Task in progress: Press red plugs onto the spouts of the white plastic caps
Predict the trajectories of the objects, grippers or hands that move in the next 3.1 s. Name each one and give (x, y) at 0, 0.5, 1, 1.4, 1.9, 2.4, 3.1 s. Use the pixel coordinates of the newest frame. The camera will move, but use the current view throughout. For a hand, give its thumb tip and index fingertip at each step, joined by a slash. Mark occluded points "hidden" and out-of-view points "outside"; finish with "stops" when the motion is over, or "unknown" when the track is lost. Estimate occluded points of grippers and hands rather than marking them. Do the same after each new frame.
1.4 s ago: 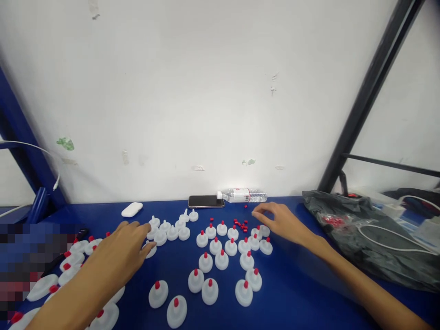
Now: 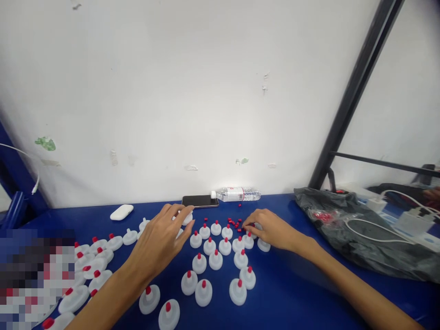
white plastic cap with spout: (187, 218) (192, 224) (196, 230) (209, 245) (215, 250) (226, 262) (253, 218)
small red plug: hidden hidden (240, 221) (227, 241) (224, 250) hidden hidden
left hand: (190, 220)/(192, 206) (198, 227)/(198, 211) (203, 232)/(200, 219) (213, 249)/(218, 235) (218, 254)/(222, 238) (219, 263)/(234, 252) (167, 229)/(170, 232)
right hand: (245, 227)/(243, 231) (250, 230)/(246, 230) (246, 224)/(241, 224) (227, 246)/(226, 244) (227, 252)/(225, 252) (234, 305)/(210, 256) (249, 215)/(252, 219)

